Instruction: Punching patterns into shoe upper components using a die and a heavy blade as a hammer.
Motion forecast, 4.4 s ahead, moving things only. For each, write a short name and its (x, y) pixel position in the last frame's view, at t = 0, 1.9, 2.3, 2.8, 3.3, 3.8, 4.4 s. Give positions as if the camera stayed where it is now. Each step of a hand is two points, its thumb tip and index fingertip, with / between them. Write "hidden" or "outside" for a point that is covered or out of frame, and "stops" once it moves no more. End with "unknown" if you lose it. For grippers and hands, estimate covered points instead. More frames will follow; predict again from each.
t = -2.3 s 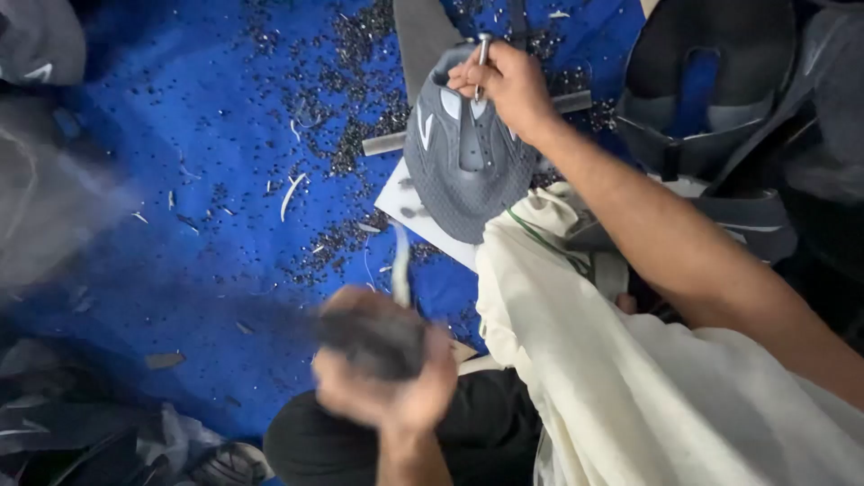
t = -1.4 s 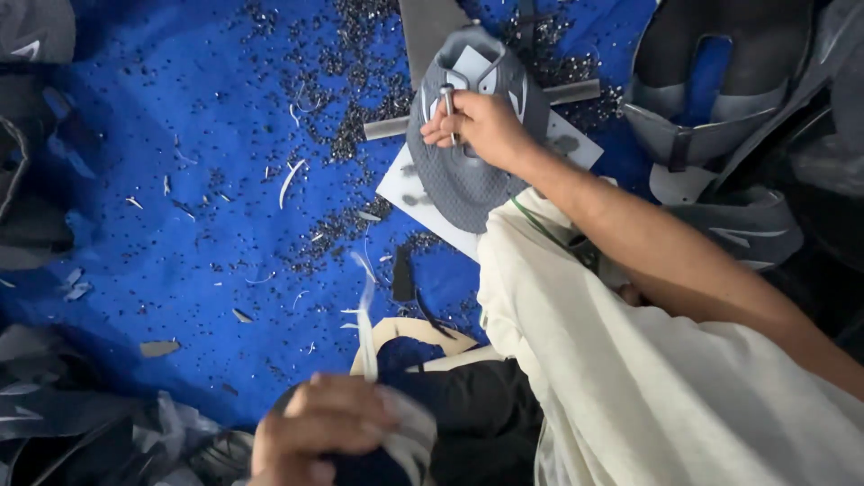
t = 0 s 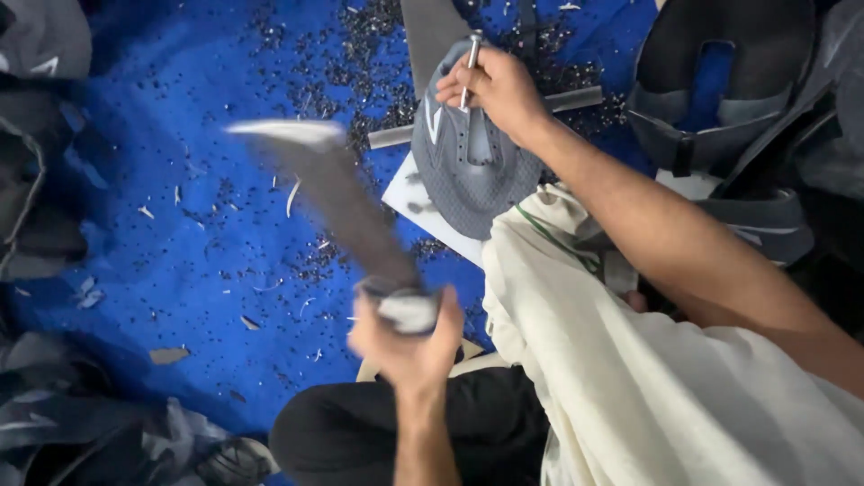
heavy blade with cloth-wrapped handle: (358, 229) (456, 371) stops
small metal hole punch: (470, 70) (526, 216) (529, 206) (532, 195) (558, 173) (591, 144) (792, 47)
gray mesh shoe upper: (715, 78) (440, 164) (462, 36) (481, 144) (481, 141) stops
gray mesh shoe upper: (756, 227) (756, 227) (756, 227) (756, 227) (756, 227) (756, 227) (744, 111)
gray tapered fabric scrap: (432, 34) (432, 34) (432, 34) (432, 34) (446, 0) (128, 366) (128, 366)
left hand: (448, 286)/(407, 283) (410, 183)/(403, 169) (410, 70)/(411, 51) (465, 242)/(483, 208) (434, 41)/(402, 30) (187, 401)/(182, 397) (360, 347)/(349, 334)
right hand: (460, 67)/(452, 69) (506, 210)/(514, 177) unknown

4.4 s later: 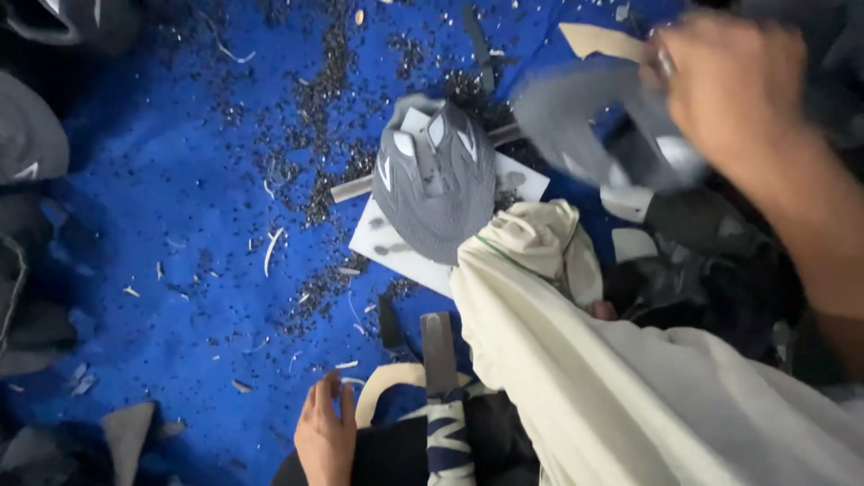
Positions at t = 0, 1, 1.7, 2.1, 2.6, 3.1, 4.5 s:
heavy blade with cloth-wrapped handle: (444, 401) (440, 369) (410, 365) (430, 246) (435, 246) (294, 461) (427, 223)
small metal hole punch: (664, 61) (504, 158) (439, 164) (440, 154) (442, 142) (443, 130) hidden
gray mesh shoe upper: (614, 124) (522, 75) stops
left hand: (346, 388)/(333, 377) (474, 413)/(420, 368) (450, 412)/(392, 367) (457, 301)/(422, 293) (458, 298)/(423, 287) (430, 374)/(389, 377) (455, 274)/(423, 266)
right hand: (660, 89)/(663, 82) (497, 161)/(483, 154) (442, 174)/(430, 167) (446, 181)/(420, 174) (443, 181)/(430, 173) (434, 141)/(436, 157) (438, 140)/(420, 136)

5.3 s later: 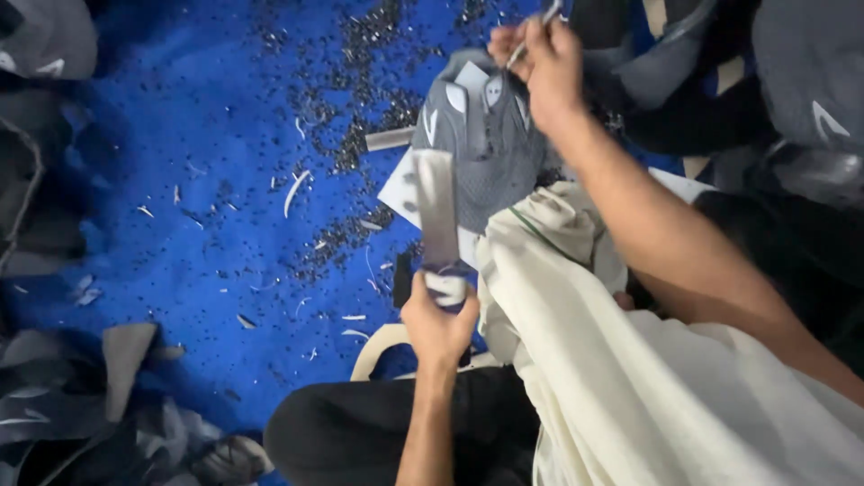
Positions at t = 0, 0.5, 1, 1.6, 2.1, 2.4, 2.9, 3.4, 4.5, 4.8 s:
heavy blade with cloth-wrapped handle: (440, 250) (379, 441) (318, 272) (287, 262) (382, 222) (442, 198) (322, 402) (450, 377) (452, 345) (452, 345)
small metal hole punch: (533, 34) (461, 126) (462, 119) (466, 98) (471, 78) (468, 75) (464, 70) (551, 64) (523, 230) (536, 199)
gray mesh shoe upper: (648, 40) (648, 40) (648, 40) (648, 40) (648, 40) (648, 40) (648, 40) (648, 40) (434, 192) (471, 66)
left hand: (474, 280)/(447, 269) (441, 401)/(368, 389) (444, 319)/(404, 313) (441, 306)/(390, 300) (456, 282)/(417, 281) (463, 256)/(432, 248) (462, 297)/(404, 290) (438, 377)/(412, 359) (390, 201)/(363, 178) (407, 84)/(398, 73)
right hand: (513, 34)/(505, 45) (455, 133)/(449, 138) (457, 108)/(452, 113) (457, 91)/(453, 98) (463, 65)/(456, 74) (450, 115)/(441, 107) (454, 69)/(458, 77) (546, 70)/(533, 68) (514, 234)/(517, 223) (514, 63)/outside

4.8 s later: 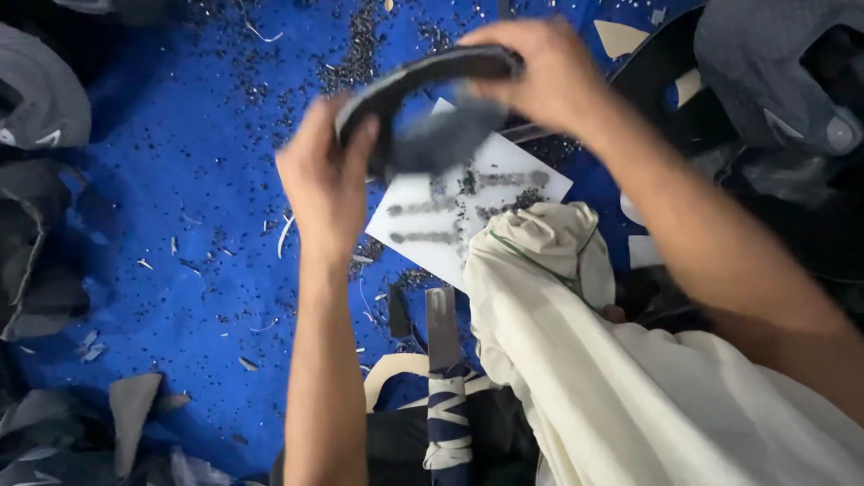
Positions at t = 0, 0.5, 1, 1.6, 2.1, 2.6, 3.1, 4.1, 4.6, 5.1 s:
heavy blade with cloth-wrapped handle: (447, 378) (447, 378) (447, 378) (447, 378) (447, 378) (446, 359) (446, 378) (340, 325) (438, 261) (453, 227)
small metal hole punch: (511, 219) (526, 172) (541, 129) (562, 140) (490, 234) (488, 138) (464, 158) (474, 134) (491, 111) (476, 129)
gray mesh shoe upper: (425, 108) (457, 167) (457, 163) (467, 176) (456, 167) stops
long narrow metal bar: (520, 132) (520, 132) (445, 148) (460, 166) (467, 159) stops
left hand: (370, 127)/(360, 118) (443, 252)/(452, 220) (422, 212)/(399, 190) (416, 191)/(394, 191) (440, 311)/(394, 279) (482, 396)/(426, 351) (476, 416)/(434, 379) (459, 366)/(404, 370) (479, 309)/(448, 301) (482, 281)/(444, 267)
right hand: (472, 95)/(470, 34) (517, 211)/(488, 187) (537, 142)/(521, 130) (561, 151)/(556, 132) (483, 250)/(476, 252) (478, 147)/(471, 144) (460, 165)/(461, 170) (465, 142)/(462, 146) (474, 125)/(468, 127) (472, 143)/(460, 139)

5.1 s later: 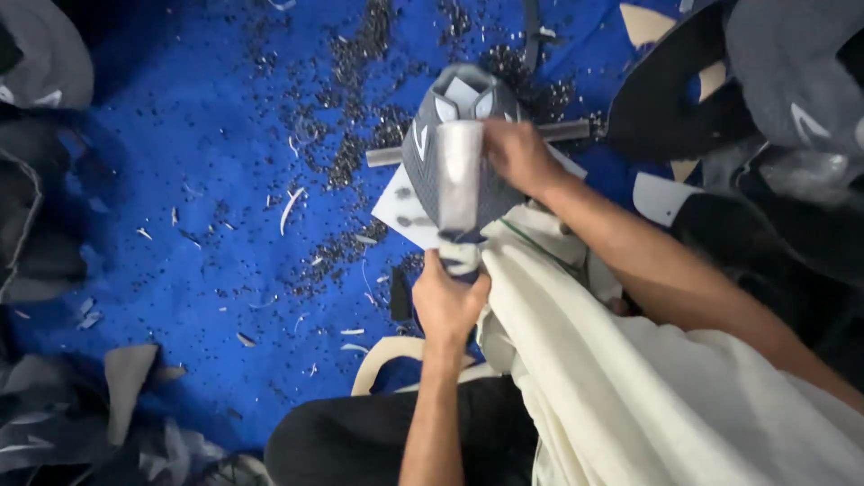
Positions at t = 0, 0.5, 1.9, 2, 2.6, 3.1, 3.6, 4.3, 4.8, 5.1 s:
heavy blade with cloth-wrapped handle: (459, 216) (451, 226) (440, 376) (440, 376) (440, 376) (438, 360) (428, 364) (389, 268) (408, 280) (237, 321)
small metal hole punch: (487, 118) (471, 135) (599, 135) (593, 138) (595, 145) (493, 119) (440, 136) (456, 102) (439, 161) (450, 101)
left hand: (485, 272)/(447, 256) (471, 273)/(433, 256) (431, 275)/(382, 248) (422, 212)/(366, 185) (434, 190)/(395, 157) (464, 386)/(413, 347) (456, 395)/(415, 358) (437, 307)/(412, 301) (448, 288)/(414, 278) (429, 319)/(375, 317)
right hand: (482, 132)/(470, 127) (473, 126)/(459, 120) (575, 143)/(581, 128) (566, 149)/(581, 126) (577, 137)/(586, 134) (483, 125)/(478, 120) (433, 142)/(433, 142) (441, 113)/(434, 119) (437, 150)/(425, 145) (439, 101)/(436, 109)

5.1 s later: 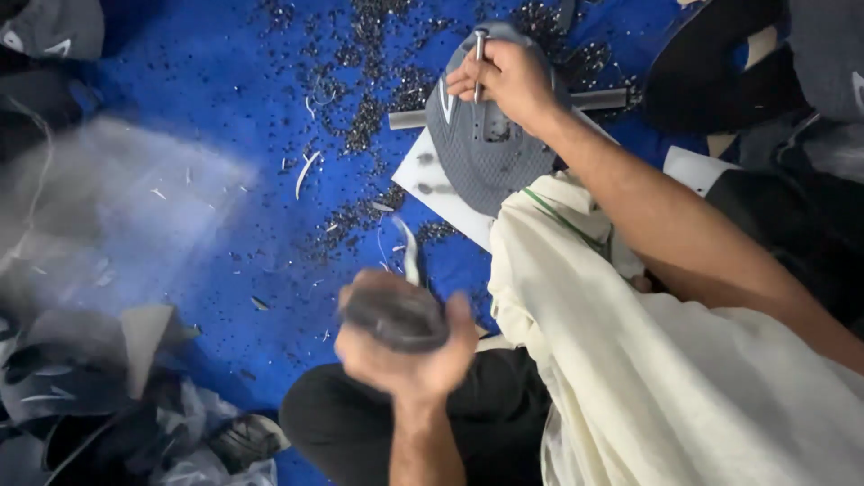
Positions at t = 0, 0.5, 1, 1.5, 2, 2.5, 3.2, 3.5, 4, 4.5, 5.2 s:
heavy blade with cloth-wrapped handle: (283, 283) (327, 227) (344, 193) (455, 335) (484, 360) (484, 360) (484, 360) (484, 360) (473, 341) (392, 421) (415, 403)
small metal hole punch: (479, 63) (483, 47) (488, 32) (579, 15) (738, 10) (632, 75) (565, 160) (548, 181) (502, 113) (500, 129) (500, 104)
gray mesh shoe upper: (493, 121) (493, 121) (493, 121) (493, 121) (497, 54) hidden hidden hidden hidden hidden hidden
gray mesh shoe upper: (718, 65) (718, 65) (718, 65) (718, 65) (726, 78) (490, 80) (489, 133) stops
left hand: (461, 288)/(406, 284) (460, 269)/(411, 266) (456, 262)/(405, 268) (463, 359)/(434, 342) (451, 61)/(410, 51) (441, 172)/(309, 115) (448, 211)/(483, 175) (478, 247)/(495, 206) (486, 373)/(442, 331) (485, 349)/(418, 316) (482, 313)/(429, 301)
right hand: (468, 64)/(463, 72) (471, 46)/(464, 54) (477, 24)/(467, 35) (571, 15)/(554, 18) (739, 29)/outside (581, 91)/(611, 65) (561, 159)/(526, 127) (554, 183)/(532, 148) (491, 119)/(485, 119) (497, 132)/(485, 133) (496, 109)/(487, 110)

